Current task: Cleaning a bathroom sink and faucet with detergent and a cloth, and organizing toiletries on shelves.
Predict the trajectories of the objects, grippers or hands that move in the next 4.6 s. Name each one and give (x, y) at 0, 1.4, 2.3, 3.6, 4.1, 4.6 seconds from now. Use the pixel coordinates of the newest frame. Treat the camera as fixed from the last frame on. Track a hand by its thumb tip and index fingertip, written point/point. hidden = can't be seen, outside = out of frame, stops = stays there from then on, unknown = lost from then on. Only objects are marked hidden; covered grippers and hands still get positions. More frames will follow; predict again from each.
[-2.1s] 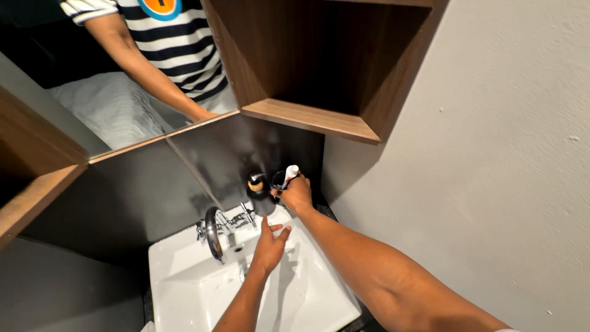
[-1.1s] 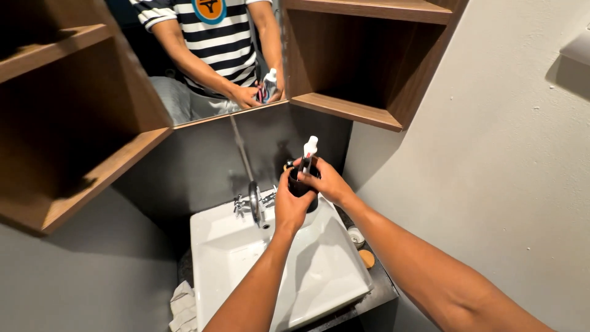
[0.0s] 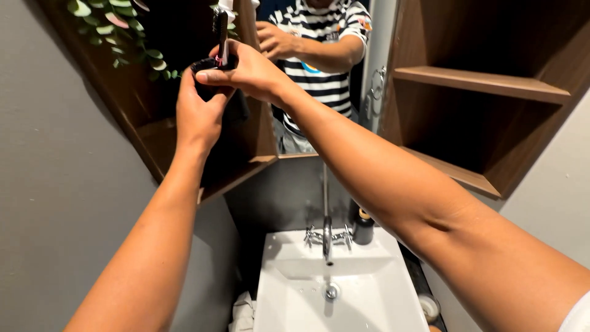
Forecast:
black toothbrush cup with toothpaste: (218, 87) (187, 67) (199, 66) stops
left hand: (228, 88)/(213, 65) (203, 79)/(180, 70) (280, 115)/(280, 93) (353, 235)/(340, 223) (359, 241)/(351, 222) (385, 239)/(368, 219)
right hand: (201, 79)/(208, 59) (182, 50)/(199, 69) (291, 112)/(280, 89) (364, 229)/(370, 222) (354, 232)/(366, 218) (366, 219)/(376, 203)

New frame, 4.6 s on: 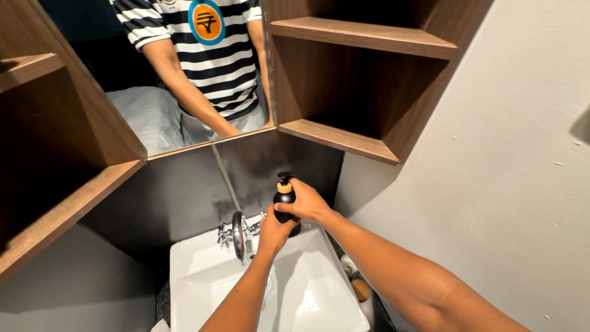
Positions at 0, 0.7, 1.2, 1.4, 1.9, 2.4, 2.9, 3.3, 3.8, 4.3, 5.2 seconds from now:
black soap dispenser bottle: (286, 207) (236, 206) (247, 203) (254, 199) (247, 197) (226, 199) (123, 173) (9, 169) (2, 194) (9, 182) (27, 172)
left hand: (301, 219)/(283, 202) (274, 191)/(256, 177) (281, 184)/(261, 169) (287, 185)/(266, 170) (280, 186)/(259, 172) (264, 189)/(250, 169) (194, 166)/(156, 148) (108, 168)/(32, 150) (103, 190)/(20, 175) (100, 179)/(18, 181) (92, 166)/(45, 178)
right hand: (277, 206)/(286, 184) (243, 155)/(242, 155) (246, 150)/(250, 139) (251, 149)/(265, 139) (244, 156)/(248, 145) (230, 150)/(232, 147) (145, 162)/(152, 133) (38, 182)/(47, 130) (43, 207)/(20, 153) outside/(11, 133) (7, 117)/(18, 122)

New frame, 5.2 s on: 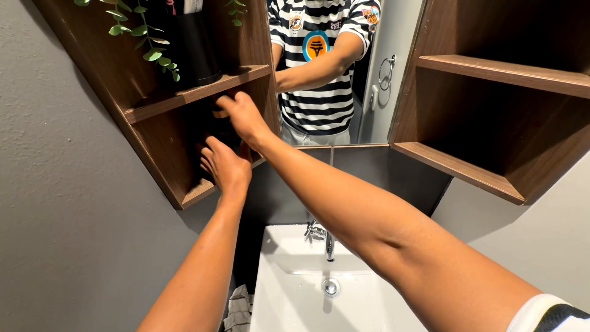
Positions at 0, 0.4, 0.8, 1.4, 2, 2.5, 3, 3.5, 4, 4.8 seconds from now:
black soap dispenser bottle: (227, 135) (220, 135) (222, 136) (222, 141) (260, 158) stops
glass candle jar: (412, 295) (412, 295) (412, 295) (412, 295) (412, 295) (412, 295) (412, 295) (404, 294) (398, 286) (405, 253)
left hand: (247, 142)/(218, 143) (253, 155)/(216, 145) (248, 152)/(217, 152) (242, 158)/(207, 149) (339, 174)/(335, 158) (459, 247)/(455, 233) (450, 308)/(444, 279) (423, 300)/(417, 278) (420, 294)/(419, 270) (421, 242)/(423, 251)
right hand: (218, 97)/(216, 101) (202, 102)/(225, 94) (220, 98)/(225, 116) (219, 132)/(228, 132) (346, 171)/(335, 157) (468, 248)/(455, 233) (454, 297)/(457, 291) (426, 304)/(427, 276) (419, 296)/(416, 278) (436, 254)/(445, 235)

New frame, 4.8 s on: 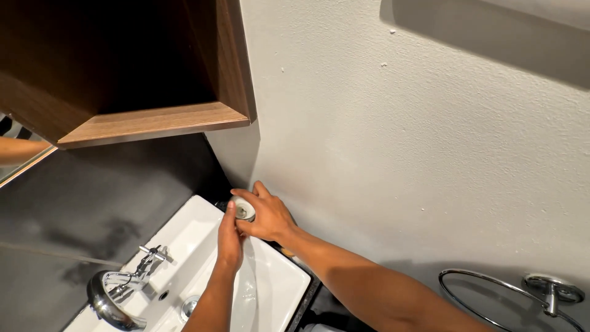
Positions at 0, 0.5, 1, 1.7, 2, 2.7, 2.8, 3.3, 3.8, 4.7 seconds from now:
glass candle jar: (242, 210) (230, 231) (237, 236) (222, 243) (221, 247) (183, 279) (177, 283) (119, 313) (66, 324) hidden
round wooden lid: (288, 252) (284, 249) (281, 247) (214, 240) (211, 248) (174, 271) (169, 274) (101, 309) (32, 326) hidden
left hand: (232, 207)/(244, 207) (210, 228)/(232, 219) (222, 231)/(239, 225) (192, 235)/(217, 220) (187, 240)/(217, 224) (158, 256)/(181, 242) (153, 260)/(179, 250) (88, 286)/(125, 268) (25, 302)/(80, 273) unknown
right hand: (238, 221)/(234, 193) (278, 253)/(272, 238) (291, 253)/(290, 242) (236, 242)/(206, 229) (210, 263)/(200, 249) (171, 295)/(151, 261) (165, 298)/(147, 264) outside/(78, 303) outside/(28, 304) unknown

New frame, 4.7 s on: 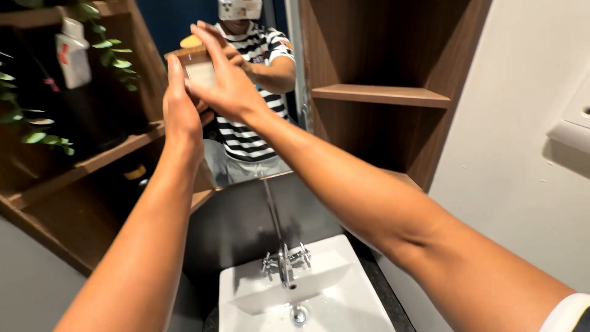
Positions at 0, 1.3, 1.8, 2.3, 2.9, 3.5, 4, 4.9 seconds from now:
glass candle jar: (197, 73) outside outside outside outside outside hidden hidden
round wooden lid: (189, 55) outside outside outside outside outside hidden hidden
left hand: (173, 60)/(206, 74) (57, 2)/(57, 18) outside (70, 7)/(67, 5) (41, 46)/(60, 42) (110, 49)/(132, 28) (203, 156)/(210, 126) (269, 264)/(272, 254)
right hand: (185, 85)/(194, 24) (21, 5)/outside (41, 8)/outside (64, 21)/outside (39, 6)/outside (125, 42)/(113, 19) (216, 158)/(211, 124) (275, 271)/(272, 252)

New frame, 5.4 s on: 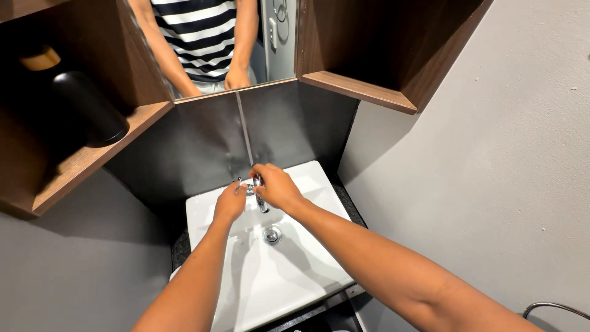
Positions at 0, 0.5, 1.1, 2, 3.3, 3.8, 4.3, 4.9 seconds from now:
curved chrome faucet spout: (260, 192) (258, 182) (261, 185) (257, 183) (268, 178) (249, 185) (260, 185) (271, 176)
left hand: (243, 184)/(235, 180) (241, 183)/(234, 177) (244, 184)/(239, 180) (238, 178)/(234, 183) (271, 176)/(275, 185) (240, 183)/(249, 195) (260, 183)/(265, 193) (279, 174)/(283, 183)
right hand: (255, 190)/(254, 177) (253, 190)/(258, 162) (255, 191)/(260, 163) (250, 188)/(261, 177) (271, 186)/(283, 191) (242, 192)/(255, 200) (258, 191)/(273, 198) (280, 182)/(284, 180)

